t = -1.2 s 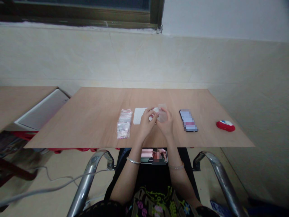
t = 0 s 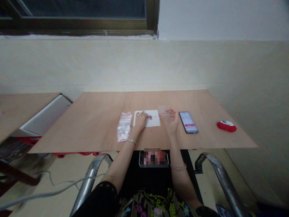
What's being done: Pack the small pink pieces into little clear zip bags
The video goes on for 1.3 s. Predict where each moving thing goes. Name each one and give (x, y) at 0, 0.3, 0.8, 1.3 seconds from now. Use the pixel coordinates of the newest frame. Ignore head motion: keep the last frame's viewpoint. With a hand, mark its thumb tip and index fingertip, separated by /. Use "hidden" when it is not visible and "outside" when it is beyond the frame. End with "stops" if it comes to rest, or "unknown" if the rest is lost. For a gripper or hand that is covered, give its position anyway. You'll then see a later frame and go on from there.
left hand: (146, 117)/(149, 117) (147, 117)/(148, 115) (156, 112)/(157, 107) (151, 109)/(152, 107)
right hand: (160, 114)/(169, 109) (158, 116)/(167, 109) (155, 118)/(161, 111) (157, 117)/(164, 111)

